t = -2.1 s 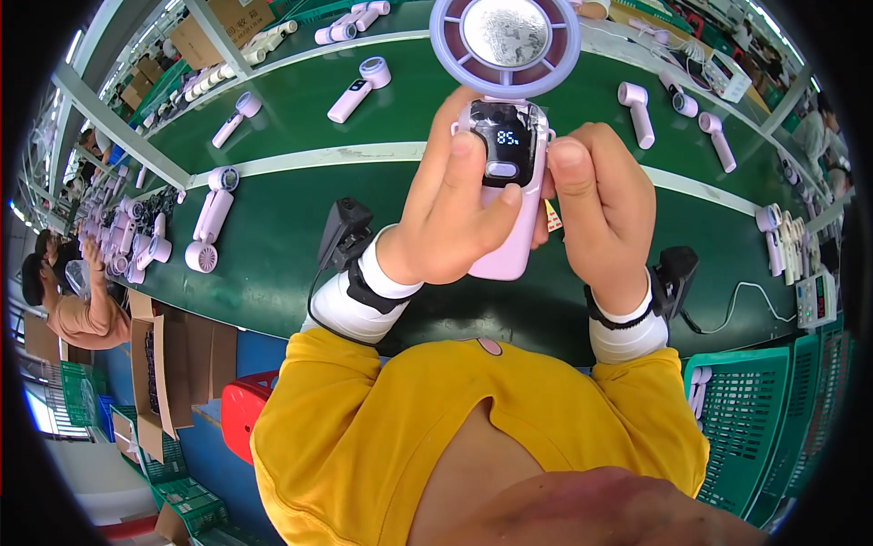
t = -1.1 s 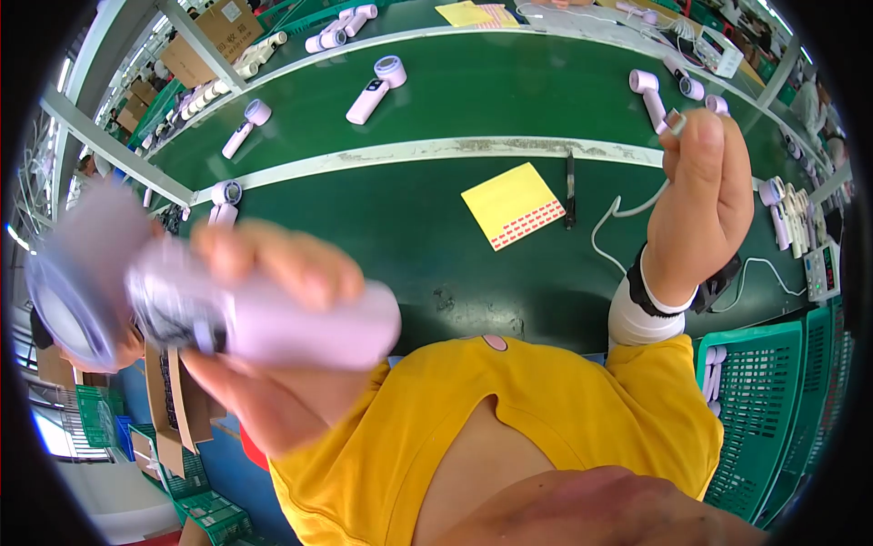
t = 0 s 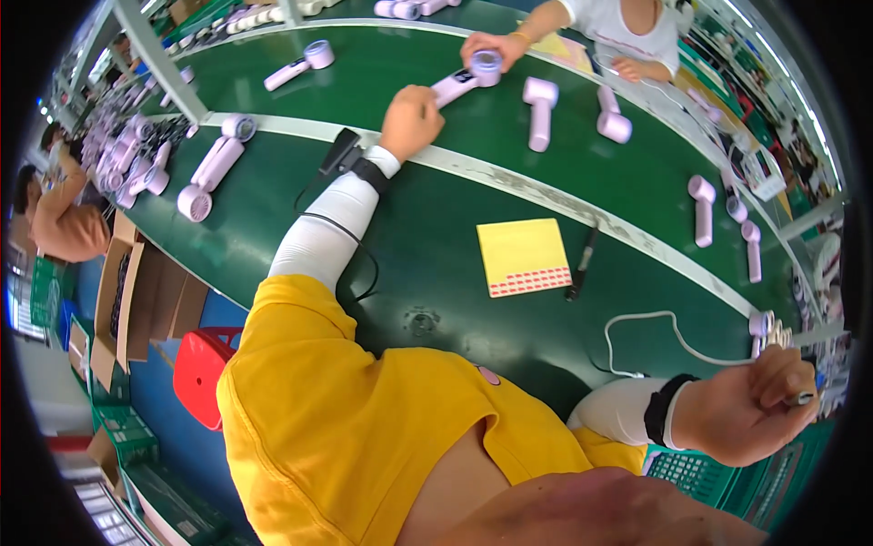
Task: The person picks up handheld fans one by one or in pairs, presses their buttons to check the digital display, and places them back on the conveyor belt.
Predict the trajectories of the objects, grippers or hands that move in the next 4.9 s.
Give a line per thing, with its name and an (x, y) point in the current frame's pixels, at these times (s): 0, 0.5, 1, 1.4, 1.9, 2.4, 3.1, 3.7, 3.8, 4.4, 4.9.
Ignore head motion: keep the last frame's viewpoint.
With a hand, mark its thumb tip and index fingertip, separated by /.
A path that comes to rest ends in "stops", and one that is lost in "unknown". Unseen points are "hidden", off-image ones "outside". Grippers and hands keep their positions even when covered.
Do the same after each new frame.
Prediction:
lilac handheld fan: (299, 66) (297, 66) (299, 69) (253, 81) (445, 84) (564, 236) (589, 273) (626, 273) (638, 282) (595, 328) (605, 320)
white charging cable: (799, 399) (777, 337) (799, 372) (800, 425) (801, 411) (707, 226) (613, 331) (607, 349) (598, 352) (530, 380) (542, 368)
left hand: (432, 102)/(432, 98) (293, 78)/(283, 77) (341, 82)/(333, 84) (373, 48)/(376, 41) (503, 133)/(513, 72) (546, 307)/(578, 215) (562, 330)/(598, 263) (576, 320)/(583, 264) (570, 325)/(576, 270) (561, 358)/(561, 314) (570, 345)/(583, 301)
right hand: (805, 411)/(787, 385) (791, 329)/(760, 333) (809, 365)/(782, 370) (806, 418)/(782, 420) (804, 416)/(784, 412) (720, 247)/(693, 238) (744, 272)/(694, 188) (768, 310)/(748, 221) (764, 349)/(751, 227) (725, 309)/(679, 230) (733, 284)/(677, 215)

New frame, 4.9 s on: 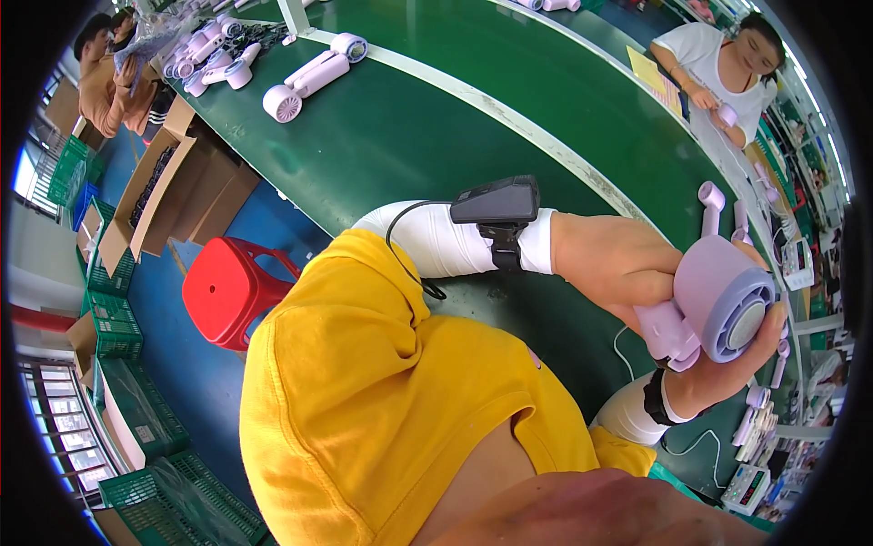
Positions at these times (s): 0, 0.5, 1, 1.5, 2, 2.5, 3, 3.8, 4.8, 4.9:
lilac handheld fan: (696, 311) (698, 289) (699, 294) (685, 288) (694, 280) (691, 251) (465, 395) (653, 97) (711, 263) (711, 264)
white charging cable: (621, 348) (629, 334) (627, 335) (770, 256) (676, 342) (761, 243) (736, 254) (721, 245) (731, 310) (733, 308)
left hand: (645, 335)/(673, 296) (648, 303)/(679, 273) (654, 309)/(674, 274) (646, 305)/(682, 272) (645, 323)/(685, 281) (698, 256)/(695, 269) (420, 483)/(375, 144) (658, 121)/(659, 104) (704, 289)/(715, 235) (704, 289)/(715, 233)
right hand: (780, 314)/(754, 252) (779, 294)/(750, 238) (781, 299)/(754, 242) (768, 285)/(747, 242) (777, 286)/(758, 249) (766, 267)/(753, 238) (752, 265)/(743, 251) (731, 262)/(718, 267) (745, 305)/(719, 316) (749, 303)/(723, 314)

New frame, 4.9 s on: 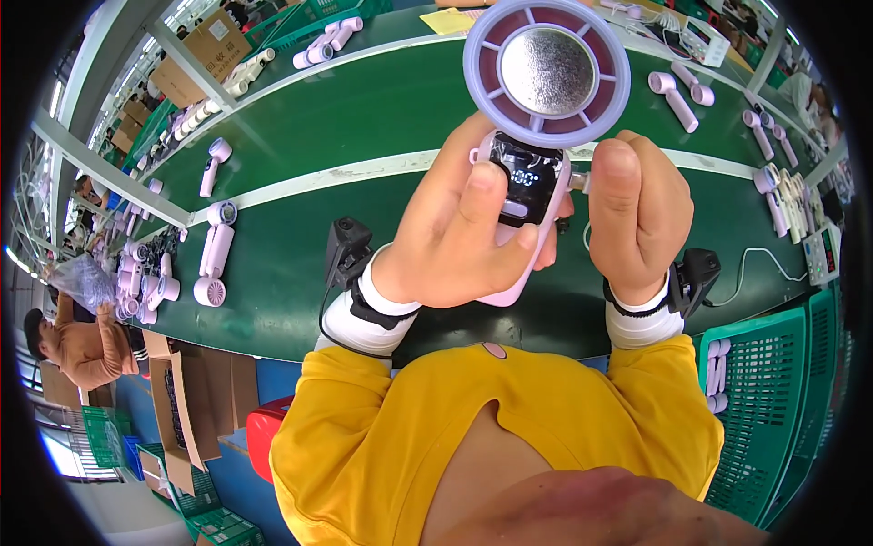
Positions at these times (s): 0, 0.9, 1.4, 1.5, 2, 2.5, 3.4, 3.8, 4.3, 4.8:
lilac handheld fan: (527, 164) (442, 183) (451, 175) (459, 172) (487, 148) (518, 146) (192, 276) (424, 90) (425, 99) (425, 99)
lilac handheld fan: (214, 165) (214, 165) (214, 165) (214, 165) (214, 165) (214, 165) (214, 165) (214, 165) (214, 165) (264, 151)
white charging cable: (580, 182) (560, 291) (556, 287) (555, 287) (547, 279) (567, 137) (659, 142) (734, 175) (662, 114) (736, 144)
left hand: (523, 202)/(519, 127) (518, 173)/(510, 125) (521, 172)/(496, 124) (525, 177)/(499, 133) (526, 183)/(529, 170) (543, 212)/(534, 116) (280, 281)/(220, 235) (453, 106)/(443, 92) (300, 128)/(289, 133) (297, 141)/(291, 146)
right hand: (582, 164)/(586, 191) (625, 122)/(599, 153) (623, 116)/(598, 144) (626, 126)/(594, 147) (604, 128)/(579, 152) (572, 129)/(576, 172) (687, 111)/(659, 146) (765, 151)/(726, 181) (680, 85)/(669, 135) (731, 113)/(719, 146)

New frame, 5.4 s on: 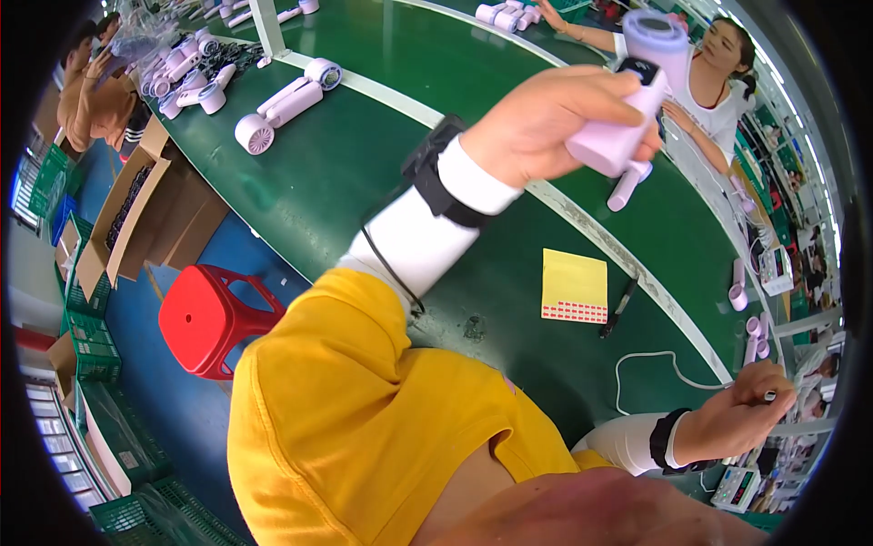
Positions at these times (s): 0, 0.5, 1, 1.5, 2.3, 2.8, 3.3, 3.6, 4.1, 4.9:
lilac handheld fan: (633, 93) (694, 115) (782, 190) hidden hidden hidden hidden hidden (437, 130) (310, 95)
white charging cable: (768, 397) (765, 399) (763, 400) (762, 403) (762, 410) (761, 414) (761, 418) (762, 418) (779, 427) (767, 381)
left hand: (630, 99)/(641, 89) (657, 122)/(657, 78) (671, 173)/(683, 96) (670, 193)/(687, 117) (661, 189)/(682, 78) (666, 189)/(682, 70) (676, 188)/(678, 66) (675, 134)/(675, 87) (441, 107)/(453, 118) (312, 111)/(307, 91)

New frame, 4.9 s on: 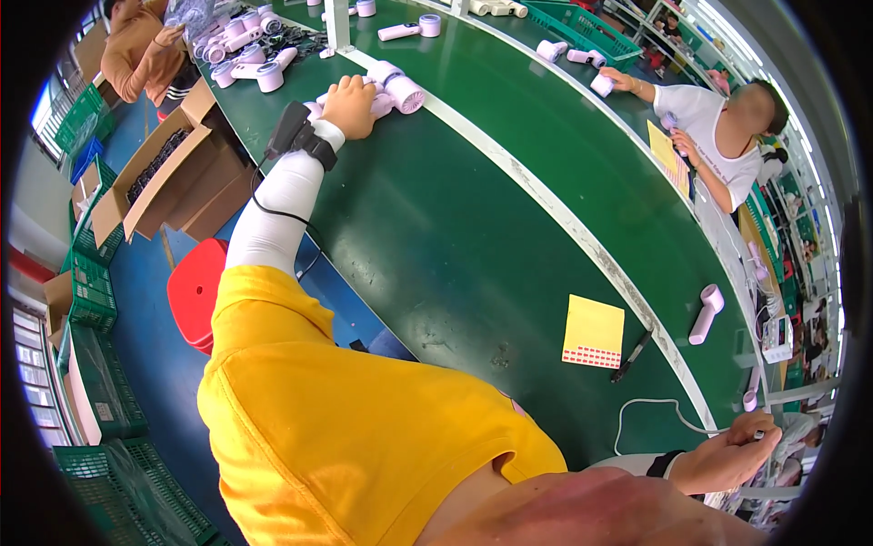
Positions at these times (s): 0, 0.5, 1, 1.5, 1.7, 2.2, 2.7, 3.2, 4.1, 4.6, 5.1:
lilac handheld fan: (375, 98) (374, 98) (385, 105) (385, 105) (385, 105) (385, 105) (385, 105) (385, 105) (372, 102) (368, 79) (343, 63)
pair of lilac handheld fans: (341, 94) (341, 94) (341, 94) (341, 94) (341, 94) (341, 94) (341, 94) (341, 94) (351, 91) (345, 71) (324, 59)
white charging cable: (758, 435) (759, 437) (750, 444) (634, 392) (590, 371) (591, 372) (590, 374) (592, 374) (591, 371) (587, 366) (592, 362)
left hand: (371, 115)/(370, 93) (373, 112)/(352, 81) (500, 125)/(501, 111) (651, 409)/(673, 395) (478, 505)/(489, 500) (410, 521)/(428, 523) (424, 510)/(436, 527) (521, 367)/(558, 359) (369, 118)/(361, 76) (359, 92)/(355, 55) (342, 74)/(333, 49)
right hand: (774, 429)/(746, 441) (776, 434)/(747, 445) (768, 435)/(742, 447) (491, 362)/(493, 362) (478, 368)/(477, 362) (468, 375)/(470, 370) (471, 376)/(471, 371) (475, 372)/(492, 378) (482, 370)/(498, 379) (491, 367)/(503, 378) (501, 364)/(500, 375)

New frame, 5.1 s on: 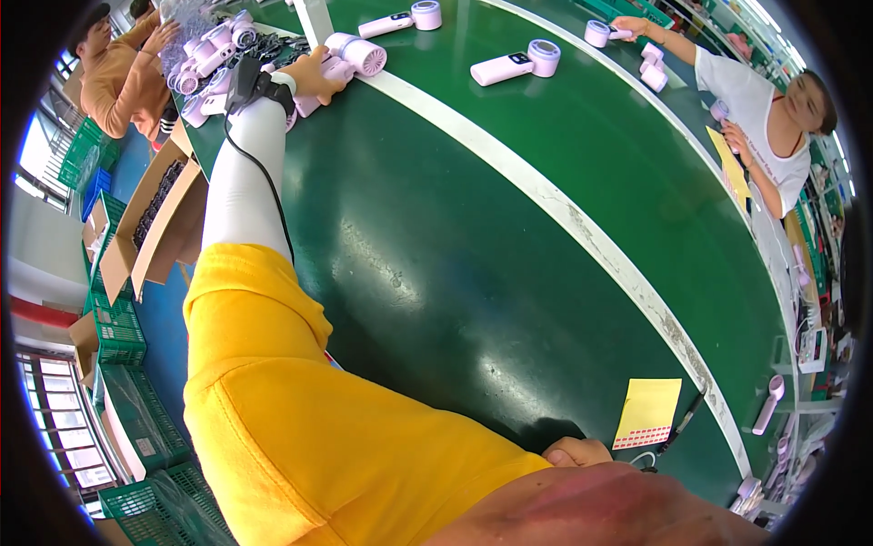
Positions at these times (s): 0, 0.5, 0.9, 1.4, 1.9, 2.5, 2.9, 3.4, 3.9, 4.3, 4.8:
lilac handheld fan: (516, 63) (516, 63) (516, 63) (516, 63) (516, 63) (516, 63) (516, 63) (516, 63) (637, 144) (564, 114) (539, 88)
lilac handheld fan: (401, 20) (401, 20) (401, 20) (401, 20) (401, 20) (401, 20) (401, 20) (401, 20) (401, 20) (401, 20) (558, 83)
white charging cable: (641, 459) (585, 461) (540, 460) (644, 457) (512, 455) (512, 459) (523, 454) (527, 458) (534, 456) (542, 459) (547, 453)
left hand: (337, 84)/(322, 53) (334, 91)/(315, 50) (513, 184)/(508, 182) (665, 355)/(647, 354) (663, 342)/(646, 339) (667, 358)/(650, 358) (657, 415)/(641, 410) (655, 379)/(644, 375) (597, 132)/(577, 119) (525, 117)/(506, 102) (512, 93)/(495, 77)
right hand: (549, 458)/(547, 465) (552, 456)/(548, 460) (545, 455)/(542, 458) (512, 455)/(530, 453) (510, 463)/(528, 456) (511, 466)/(527, 458) (523, 467)/(526, 454) (528, 469)/(528, 457) (533, 467)/(530, 456) (547, 469)/(541, 462) (552, 463)/(546, 458)

